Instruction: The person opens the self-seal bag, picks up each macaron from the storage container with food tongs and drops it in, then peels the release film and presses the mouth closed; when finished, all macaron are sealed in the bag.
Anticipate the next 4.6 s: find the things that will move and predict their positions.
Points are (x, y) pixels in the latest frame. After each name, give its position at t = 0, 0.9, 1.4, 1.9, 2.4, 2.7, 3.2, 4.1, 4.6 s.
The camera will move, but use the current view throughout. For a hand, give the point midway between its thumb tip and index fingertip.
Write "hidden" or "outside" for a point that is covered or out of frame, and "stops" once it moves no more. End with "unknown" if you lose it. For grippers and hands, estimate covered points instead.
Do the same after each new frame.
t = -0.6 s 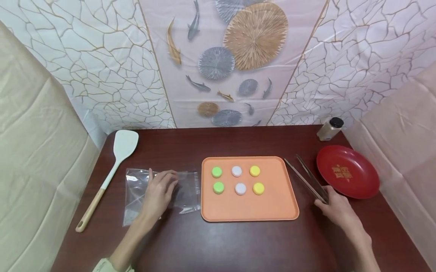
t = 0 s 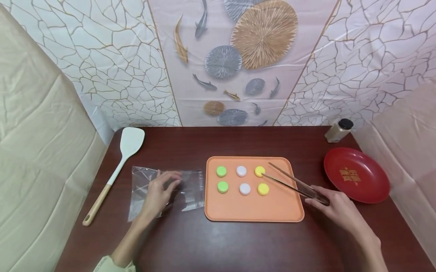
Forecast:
metal food tongs: (294, 183) (268, 187) (230, 190) (207, 187) (188, 186) (182, 185) (178, 184) (209, 188) (249, 191)
yellow macaron: (260, 171) (236, 175) (199, 185) (179, 184) (160, 184) (154, 184) (143, 184) stops
right hand: (309, 196) (283, 194) (247, 196) (224, 191) (205, 188) (196, 186) (188, 184) (227, 193) (267, 199)

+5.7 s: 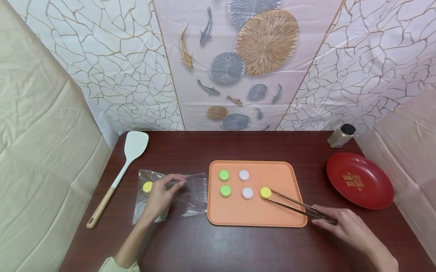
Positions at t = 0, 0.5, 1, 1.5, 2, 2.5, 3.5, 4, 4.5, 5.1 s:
metal food tongs: (298, 207) (294, 201) (267, 199) (247, 194) (225, 192) (205, 195) (186, 195) (200, 196) (250, 185) (275, 186)
yellow macaron: (266, 193) (260, 187) (232, 188) (214, 187) (194, 188) (175, 196) hidden hidden (149, 199) (149, 199)
right hand: (316, 214) (308, 209) (282, 204) (263, 199) (242, 196) (221, 197) (200, 197) (219, 197) (266, 192) (290, 193)

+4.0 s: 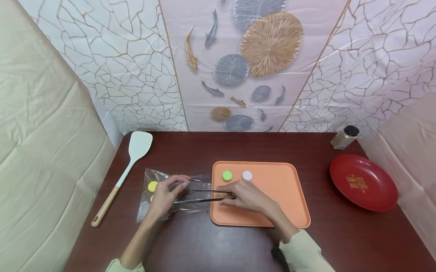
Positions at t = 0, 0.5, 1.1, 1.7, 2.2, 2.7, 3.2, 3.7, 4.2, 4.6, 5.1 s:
metal food tongs: (203, 196) (253, 185) (278, 186) (276, 186) (246, 196) (221, 195) (199, 190) (194, 188) (214, 193) (263, 201) (286, 210)
pale lilac macaron: (247, 175) (247, 175) (247, 175) (246, 176) (213, 191) (191, 193) hidden hidden hidden hidden hidden
right hand: (222, 198) (269, 193) (293, 194) (289, 194) (261, 199) (237, 196) (215, 192) (212, 190) (235, 200) (279, 211) (301, 219)

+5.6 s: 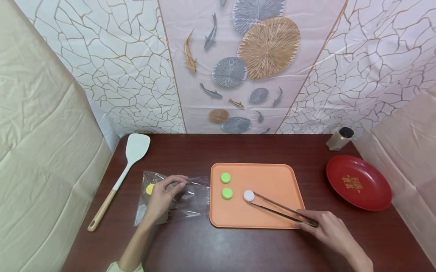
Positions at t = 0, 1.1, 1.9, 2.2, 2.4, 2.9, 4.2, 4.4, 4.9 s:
metal food tongs: (283, 210) (235, 205) (198, 201) (196, 201) (196, 202) (211, 199) (255, 188) (255, 188) (235, 196)
pale lilac macaron: (249, 196) (200, 200) hidden hidden hidden (171, 204) stops
green macaron: (225, 178) (225, 178) (225, 178) (225, 178) (225, 178) (225, 178) (226, 178) (225, 179) (202, 190)
right hand: (297, 218) (250, 207) (216, 204) (215, 203) (215, 203) (231, 203) (269, 194) (268, 194) (250, 199)

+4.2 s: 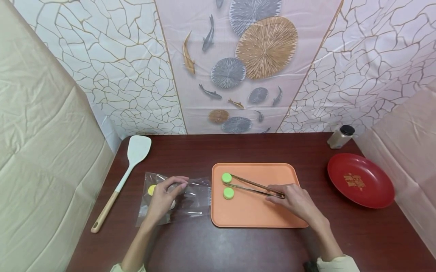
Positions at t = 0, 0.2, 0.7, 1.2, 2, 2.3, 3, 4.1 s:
metal food tongs: (256, 187) (256, 188) (235, 196) (214, 194) (218, 192) (238, 193) (257, 199) (221, 202)
green macaron: (226, 178) (226, 179) (203, 190) (186, 191) stops
green macaron: (228, 193) (228, 193) (228, 193) (228, 193) (228, 193) (228, 193) (228, 193) (190, 200)
right hand: (269, 193) (269, 194) (251, 198) (232, 199) (232, 197) (252, 197) (273, 207) (237, 205)

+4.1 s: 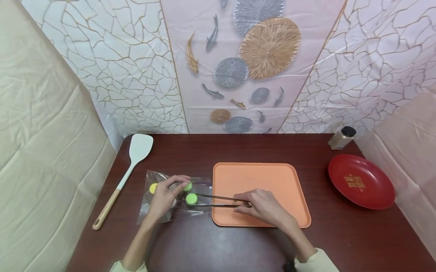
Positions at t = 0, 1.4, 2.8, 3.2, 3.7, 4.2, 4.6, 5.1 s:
clear plastic self-seal bag: (175, 196) (175, 197) (175, 198) (176, 197) (175, 197) (180, 193) (183, 187) (188, 181)
metal food tongs: (222, 201) (305, 185) (323, 204) stops
yellow macaron: (154, 188) (154, 188) (154, 188) (154, 188) (155, 188) (164, 196) hidden hidden
yellow macaron: hidden (157, 201) (157, 201) (157, 201) (156, 201) (174, 206) hidden hidden
green macaron: (188, 187) hidden hidden hidden (185, 188) (186, 191) (193, 184) (205, 189)
green macaron: (191, 199) (185, 200) (185, 200) (185, 200) (184, 199) (173, 198) (185, 196) (190, 195)
left hand: (193, 183) (198, 184) (207, 179) (204, 173) (196, 169) (172, 163) (162, 162) (161, 162)
right hand: (238, 204) (314, 197) (221, 221) (196, 214) (195, 208) (201, 200) (213, 177) (216, 169)

